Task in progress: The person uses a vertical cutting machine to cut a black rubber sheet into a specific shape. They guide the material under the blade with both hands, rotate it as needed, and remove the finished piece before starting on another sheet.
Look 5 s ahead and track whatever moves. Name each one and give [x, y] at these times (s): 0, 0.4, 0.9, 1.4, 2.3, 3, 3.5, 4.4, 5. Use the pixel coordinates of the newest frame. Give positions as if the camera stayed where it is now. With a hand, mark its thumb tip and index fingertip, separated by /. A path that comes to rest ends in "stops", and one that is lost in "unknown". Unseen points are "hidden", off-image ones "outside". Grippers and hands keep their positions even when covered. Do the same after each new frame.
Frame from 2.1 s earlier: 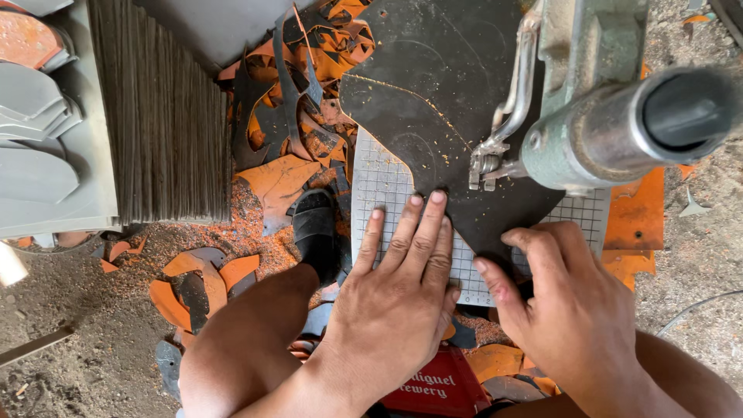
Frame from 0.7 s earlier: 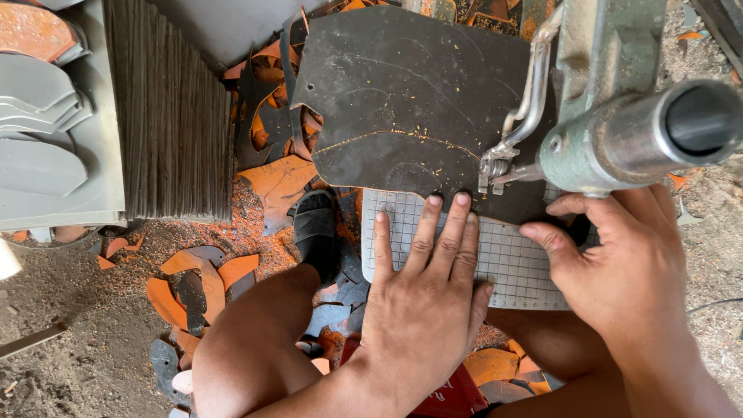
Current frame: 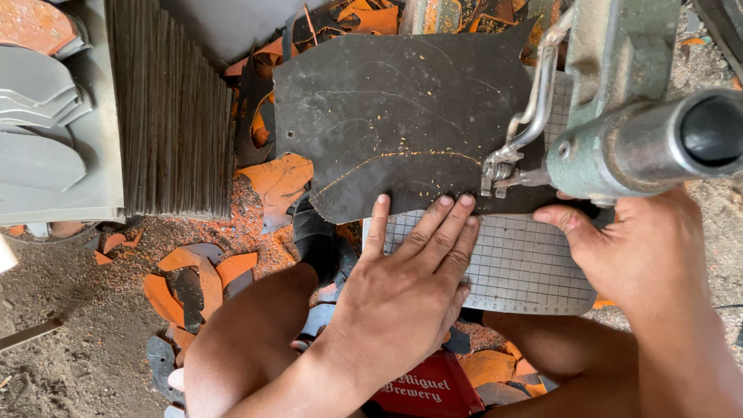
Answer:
large black rubber sheet: [412, 116] [392, 129] [385, 156] [382, 162] [385, 148] [391, 112] [431, 105] [540, 224] [545, 245]
left hand: [465, 289]/[467, 224] [440, 253]/[442, 196] [451, 253]/[442, 199] [455, 250]/[452, 199] [454, 231]/[456, 184] [458, 194]/[459, 143] [463, 286]/[441, 264] [501, 331]/[471, 247] [447, 355]/[456, 296]
right hand: [544, 219]/[574, 190] [551, 197]/[561, 177] [572, 158]/[587, 132] [567, 131]/[580, 104] [584, 101]/[596, 72] [562, 75]/[571, 49] [592, 220]/[593, 202] [571, 288]/[580, 213] [564, 328]/[602, 246]

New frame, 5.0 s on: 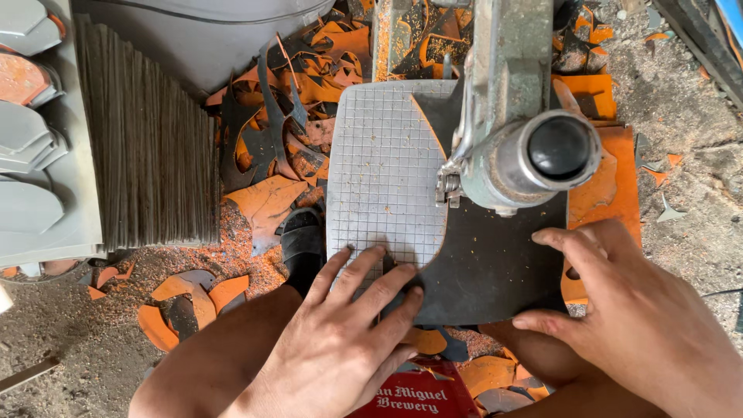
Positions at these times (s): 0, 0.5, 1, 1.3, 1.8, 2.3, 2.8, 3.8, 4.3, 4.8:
large black rubber sheet: [499, 244] [501, 261] [500, 258] [487, 283] [424, 291] [476, 315] [480, 298] [467, 280] [462, 274] [483, 265]
left hand: [410, 355]/[415, 297] [394, 362]/[415, 322] [410, 359]/[419, 318] [365, 370]/[393, 349] [296, 347]/[335, 294] [384, 367]/[372, 347] [389, 390]/[405, 361] [361, 377]/[386, 336] [349, 366]/[384, 318] [394, 376]/[425, 323]
right hand: [525, 322]/[557, 242] [556, 342]/[545, 269] [552, 332]/[514, 201] [535, 356]/[509, 235] [454, 271]/[480, 220] [464, 285]/[482, 244] [466, 243]/[480, 209] [497, 195]/[493, 186] [498, 180]/[497, 169] [508, 175]/[532, 131]

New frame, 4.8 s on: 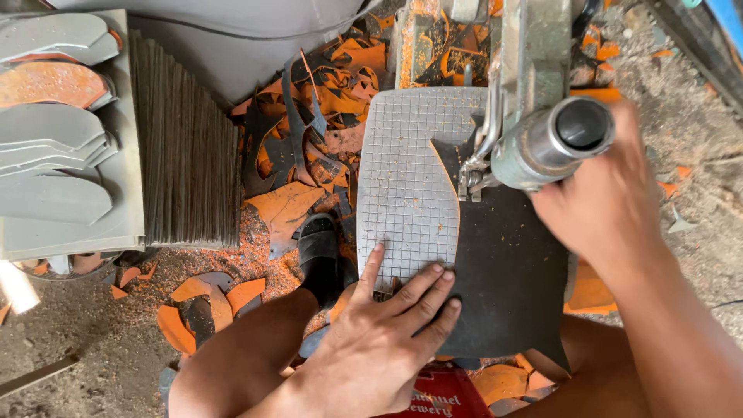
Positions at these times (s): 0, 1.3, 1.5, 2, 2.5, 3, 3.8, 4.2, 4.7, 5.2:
large black rubber sheet: [505, 255] [517, 231] [518, 228] [520, 224] [521, 220] [522, 219] [519, 221] [516, 219] [517, 211] [515, 211]
left hand: [416, 359]/[447, 309] [473, 358]/[480, 297] [472, 354]/[480, 293] [467, 346]/[482, 286] [465, 341]/[482, 281] [462, 339]/[479, 277] [461, 337]/[479, 272] [461, 330]/[478, 267] [463, 329]/[474, 267] [461, 321]/[473, 261]
right hand: [531, 172]/[555, 131] [551, 338]/[540, 247] [550, 337]/[541, 243] [547, 334]/[541, 240] [545, 331]/[540, 234] [538, 323]/[539, 229] [533, 322]/[537, 227] [530, 320]/[538, 223] [527, 317]/[533, 225] [523, 316]/[539, 220]

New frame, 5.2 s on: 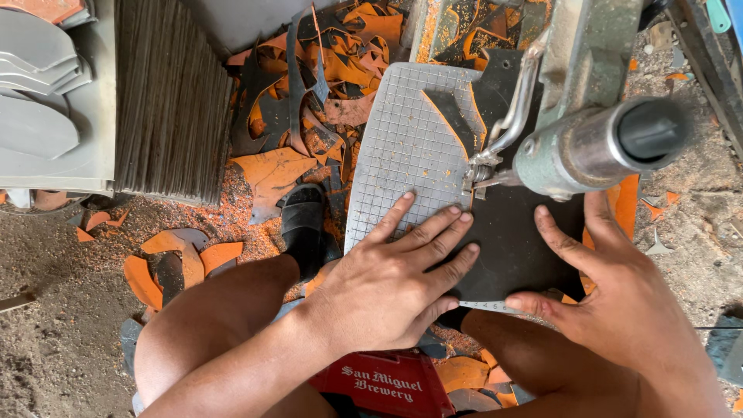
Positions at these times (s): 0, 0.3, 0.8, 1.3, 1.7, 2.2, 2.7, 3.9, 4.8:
large black rubber sheet: [520, 203] [522, 202] [515, 203] [509, 211] [497, 222] [500, 219] [488, 212] [485, 203] [476, 233]
left hand: [450, 310]/[471, 250] [453, 302]/[466, 246] [432, 292]/[454, 239] [407, 269]/[433, 234] [392, 244]/[422, 216] [395, 218]/[418, 179] [390, 196]/[408, 147] [471, 286]/[443, 224] [443, 268]/[412, 190]
right hand: [511, 310]/[541, 216] [513, 305]/[544, 208] [494, 299]/[537, 213] [465, 296]/[524, 221] [549, 296]/[563, 233] [527, 280]/[547, 221] [512, 274]/[539, 214] [527, 207]/[572, 150] [496, 369]/[527, 283]

